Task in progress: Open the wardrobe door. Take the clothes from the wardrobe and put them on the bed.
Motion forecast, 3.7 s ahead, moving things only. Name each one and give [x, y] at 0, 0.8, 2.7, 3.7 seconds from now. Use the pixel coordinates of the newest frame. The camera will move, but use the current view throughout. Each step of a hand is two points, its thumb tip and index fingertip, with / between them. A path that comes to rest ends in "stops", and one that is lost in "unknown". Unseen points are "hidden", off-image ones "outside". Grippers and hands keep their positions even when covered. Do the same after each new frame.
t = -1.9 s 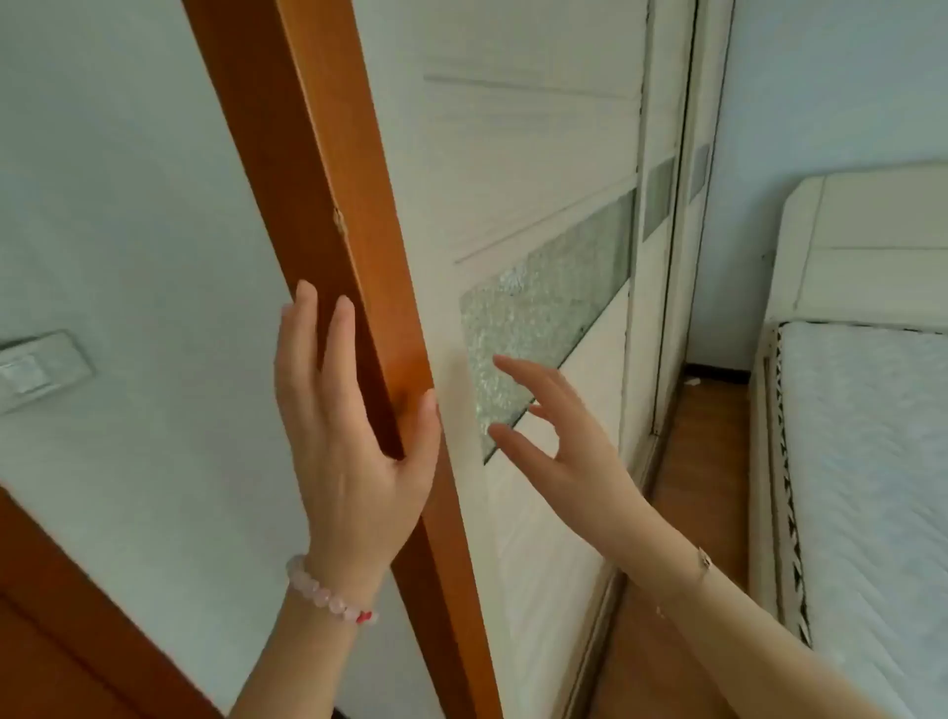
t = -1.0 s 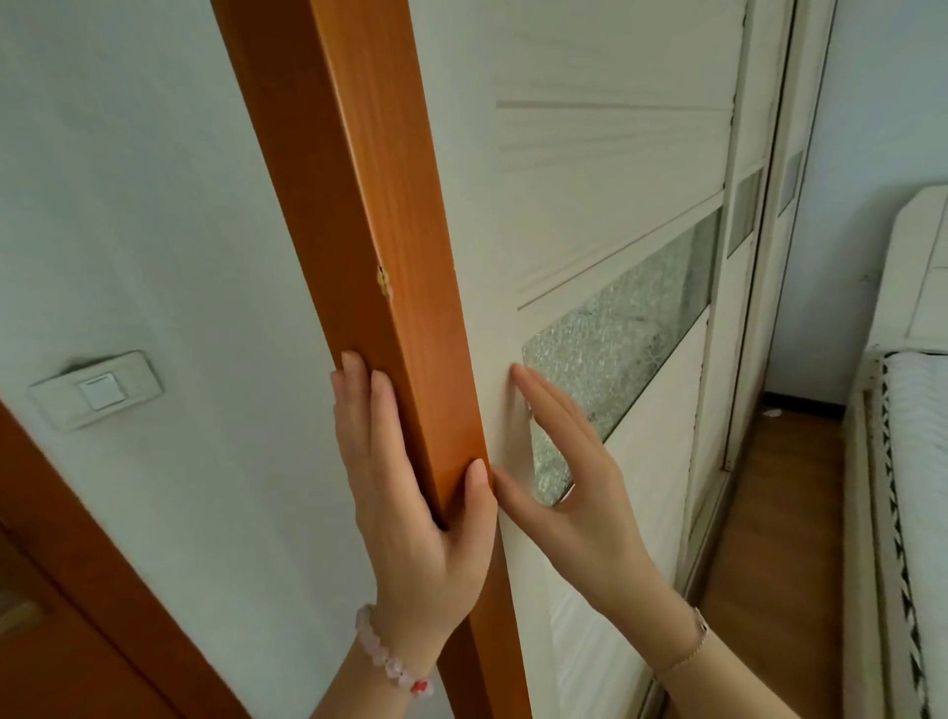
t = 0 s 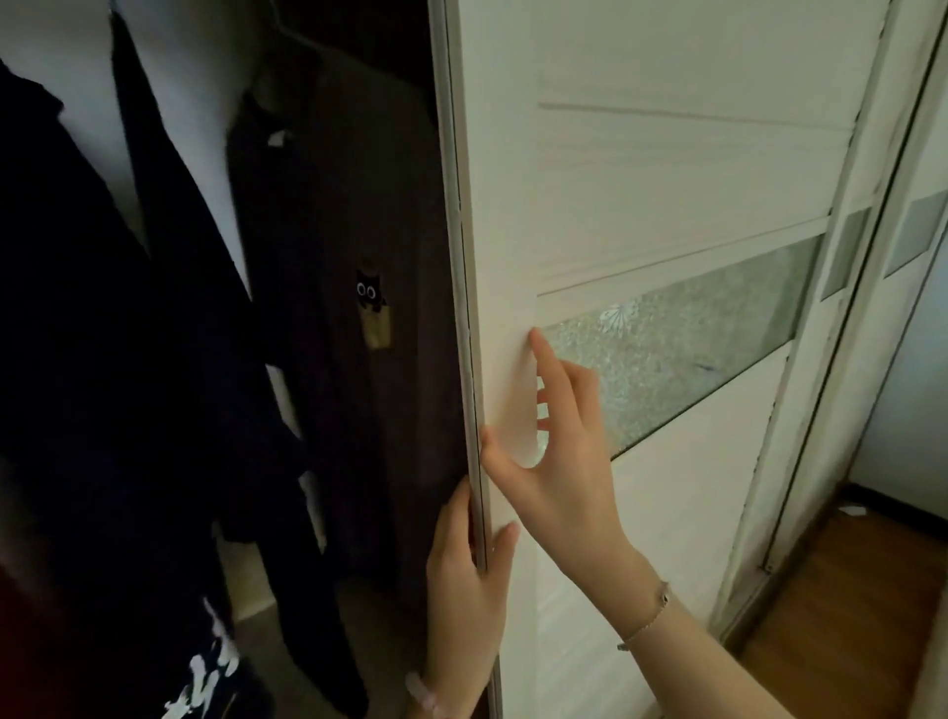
white sliding wardrobe door: [681, 341] [781, 271] hidden hidden
black drawstring trousers on a purple hanger: hidden [541, 252] [541, 252] [475, 268]
gray T-shirt on a blue hanger: [363, 356] [363, 356] [363, 356] [346, 333]
left hand: [524, 518]/[479, 468] [693, 420]/[661, 394] [629, 334]/[628, 310] [324, 118]/[300, 102]
right hand: [474, 432]/[529, 328] [668, 336]/[699, 284] [628, 242]/[618, 210] [453, 89]/[425, 76]

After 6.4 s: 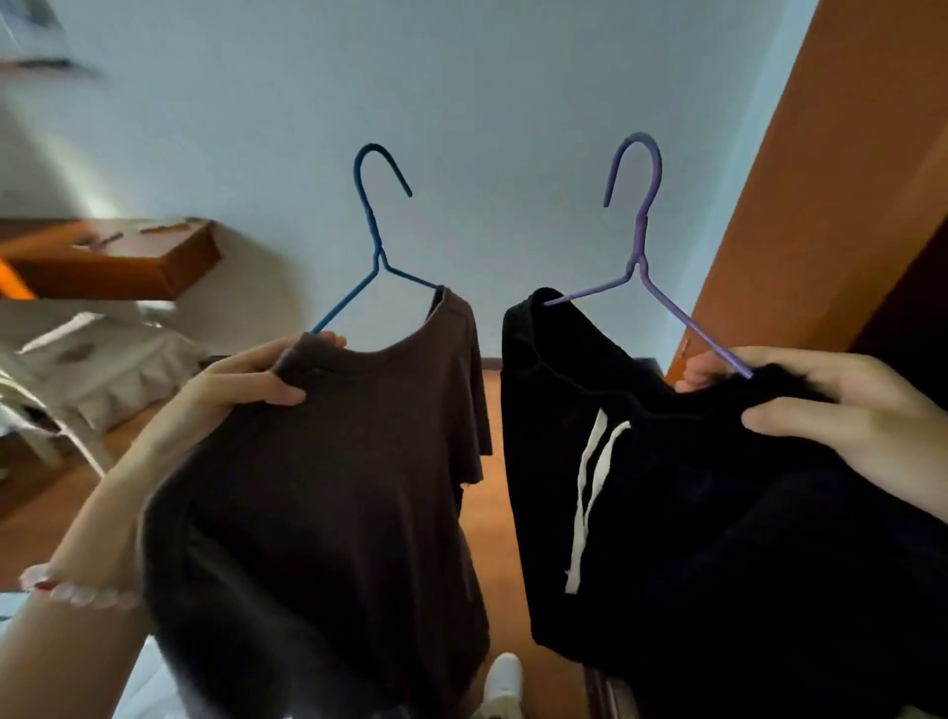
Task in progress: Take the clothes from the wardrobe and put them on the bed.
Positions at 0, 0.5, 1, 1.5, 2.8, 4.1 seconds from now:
black drawstring trousers on a purple hanger: [681, 563] [527, 333] [387, 279] [252, 241] outside outside
gray T-shirt on a blue hanger: [341, 534] [341, 415] [272, 391] [129, 357] outside outside
left hand: [312, 407]/[348, 347] [326, 285]/[339, 249] [208, 284]/[198, 257] [66, 269]/[41, 242] outside outside
right hand: [727, 412]/[678, 373] [516, 262]/[490, 244] [354, 219]/[331, 212] [200, 208]/[182, 204] outside outside

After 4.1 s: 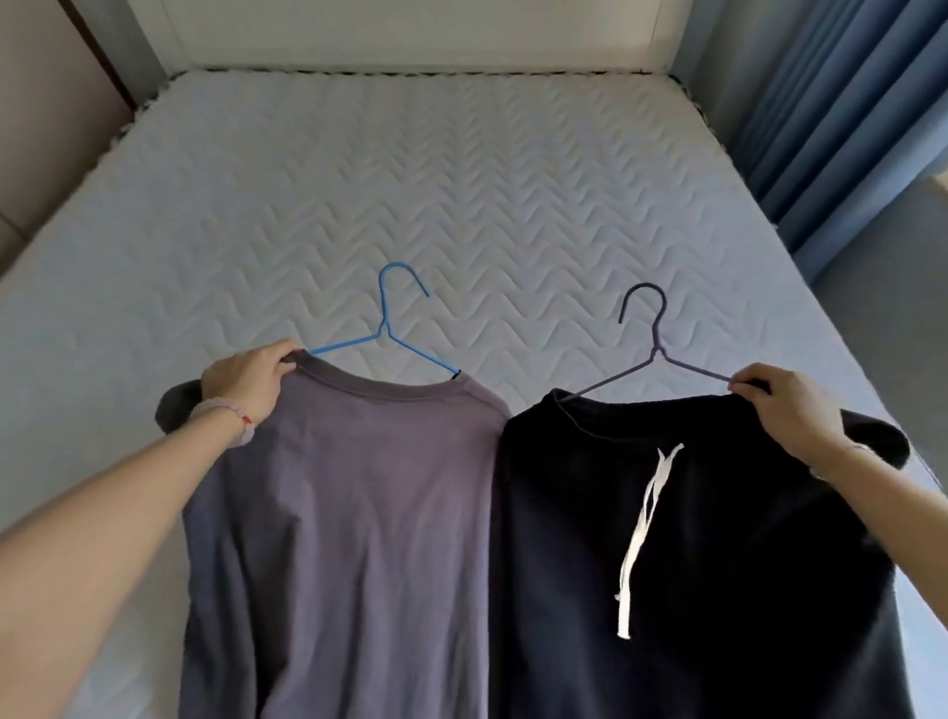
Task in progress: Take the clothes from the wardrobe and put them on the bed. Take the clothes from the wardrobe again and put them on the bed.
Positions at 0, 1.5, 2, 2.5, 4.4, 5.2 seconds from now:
black drawstring trousers on a purple hanger: [704, 593] outside outside hidden hidden hidden
gray T-shirt on a blue hanger: [348, 563] [359, 637] [359, 637] [359, 637] hidden hidden
left hand: [288, 358]/[298, 351] outside unknown
right hand: [738, 387]/[726, 390] outside outside unknown

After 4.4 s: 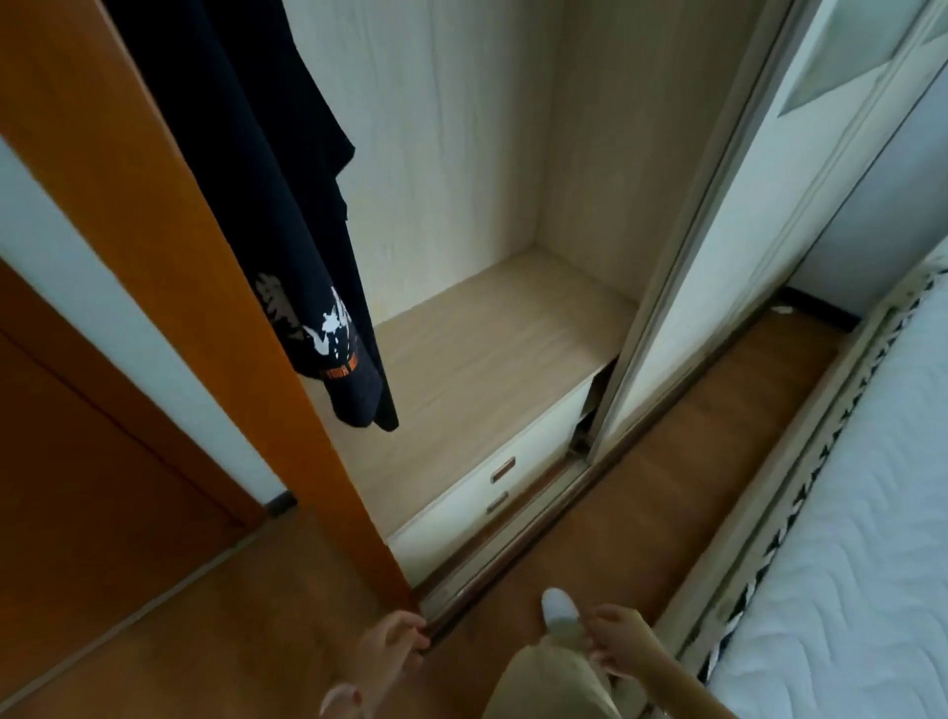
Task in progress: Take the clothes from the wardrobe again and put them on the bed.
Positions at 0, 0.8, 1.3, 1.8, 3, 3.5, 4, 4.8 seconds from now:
black logo T-shirt on a blue hanger: [311, 148] [311, 148] [259, 37] outside [533, 310] [530, 381] [516, 426] outside
navy printed shorts on a purple hanger: [244, 193] [244, 193] [76, 62] outside [383, 438] [460, 622] outside outside
right hand: [600, 629]/[588, 639] outside outside outside [535, 156]/[513, 151] [536, 311]/[535, 316] [635, 391]/[607, 416] unknown

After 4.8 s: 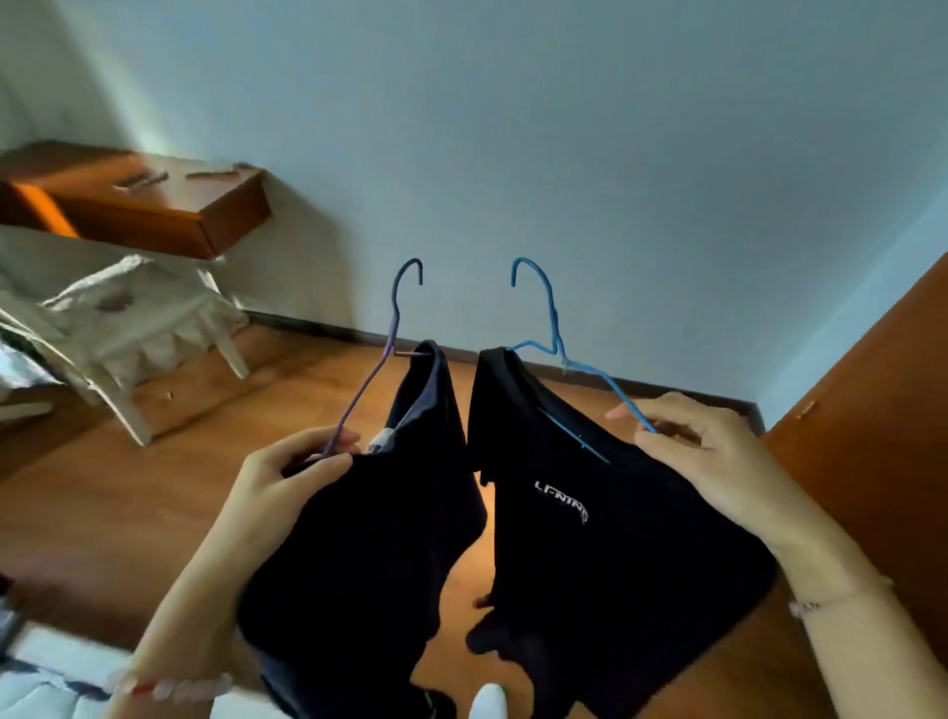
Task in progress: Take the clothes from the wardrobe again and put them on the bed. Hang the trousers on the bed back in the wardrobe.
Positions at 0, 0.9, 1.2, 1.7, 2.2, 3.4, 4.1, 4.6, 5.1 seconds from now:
black logo T-shirt on a blue hanger: [607, 556] [360, 317] [254, 333] [6, 440] outside outside outside stops
navy printed shorts on a purple hanger: [370, 556] [196, 466] [131, 544] [75, 704] outside outside outside stops
left hand: [347, 453]/[360, 435] [138, 376]/[134, 346] [23, 452]/[8, 424] outside outside outside outside unknown
right hand: [622, 428]/[597, 415] [309, 218]/[300, 217] [174, 250]/[167, 251] outside outside outside outside unknown

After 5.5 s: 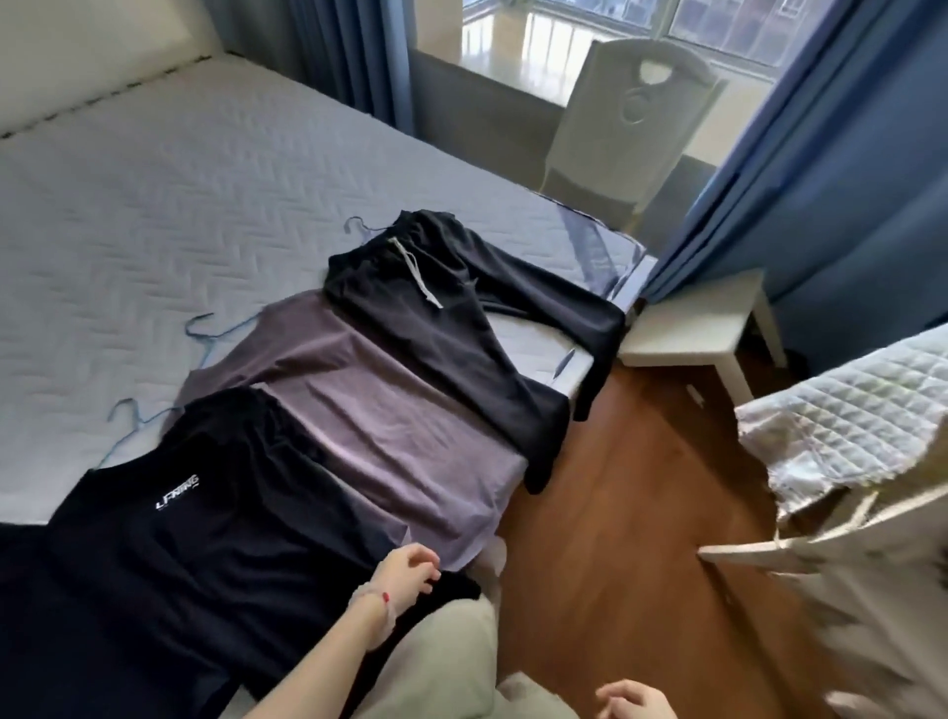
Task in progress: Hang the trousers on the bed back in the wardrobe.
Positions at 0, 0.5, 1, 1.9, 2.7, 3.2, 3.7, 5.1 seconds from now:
black drawstring trousers on a purple hanger: [474, 319] [474, 319] [474, 319] [474, 319] [480, 323] [471, 322] [467, 284] [358, 496]
left hand: [426, 569]/[440, 568] [410, 483]/[421, 477] [430, 472]/[435, 461] [370, 316]/[348, 315] [375, 335]/[351, 340] [370, 323]/[351, 327] [389, 327]/[379, 329] outside
right hand: [613, 714]/outside [599, 459]/[582, 466] [525, 309]/[515, 314] [436, 237]/[426, 238] [406, 236]/[404, 213] [424, 234]/[433, 229] [433, 197]/[441, 199] [223, 349]/[239, 316]

